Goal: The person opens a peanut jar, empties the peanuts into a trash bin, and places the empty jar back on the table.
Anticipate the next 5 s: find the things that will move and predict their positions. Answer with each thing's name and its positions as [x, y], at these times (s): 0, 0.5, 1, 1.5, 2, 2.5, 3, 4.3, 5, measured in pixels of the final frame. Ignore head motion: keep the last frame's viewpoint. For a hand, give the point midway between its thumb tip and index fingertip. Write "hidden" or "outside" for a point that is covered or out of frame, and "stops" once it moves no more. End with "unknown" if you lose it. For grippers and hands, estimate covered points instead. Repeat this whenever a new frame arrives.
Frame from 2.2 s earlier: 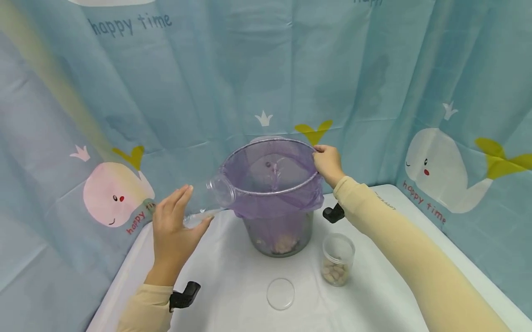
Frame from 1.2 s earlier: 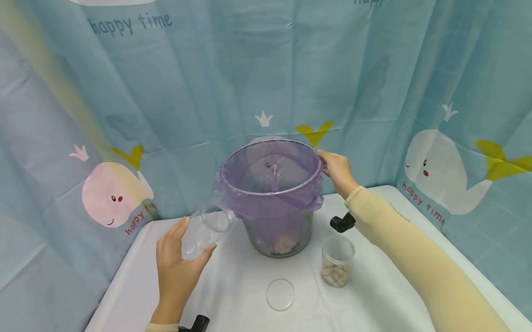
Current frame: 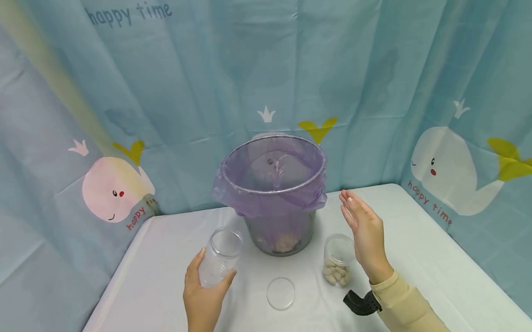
clear plastic jar: [220, 259] [226, 270] [233, 275] [238, 279] [237, 280] [236, 280] [237, 282] [247, 275] [254, 274]
clear round jar lid: [281, 293] [281, 293] [281, 293] [281, 293] [281, 293] [280, 293] [279, 293] [277, 250] [269, 258]
left hand: [211, 264] [218, 274] [226, 280] [231, 283] [230, 286] [230, 286] [231, 288] [237, 281] [243, 280]
right hand: [344, 196] [309, 241] [283, 269] [278, 285] [274, 292] [274, 298] [270, 298] [269, 251] [266, 257]

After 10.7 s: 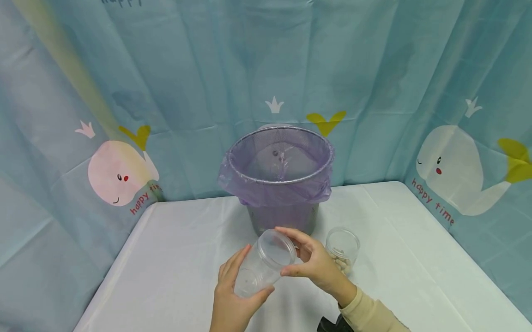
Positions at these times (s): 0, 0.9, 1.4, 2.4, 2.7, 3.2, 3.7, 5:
right hand: [272, 250] [275, 246] [280, 240] [284, 247] [281, 249] [281, 247] stops

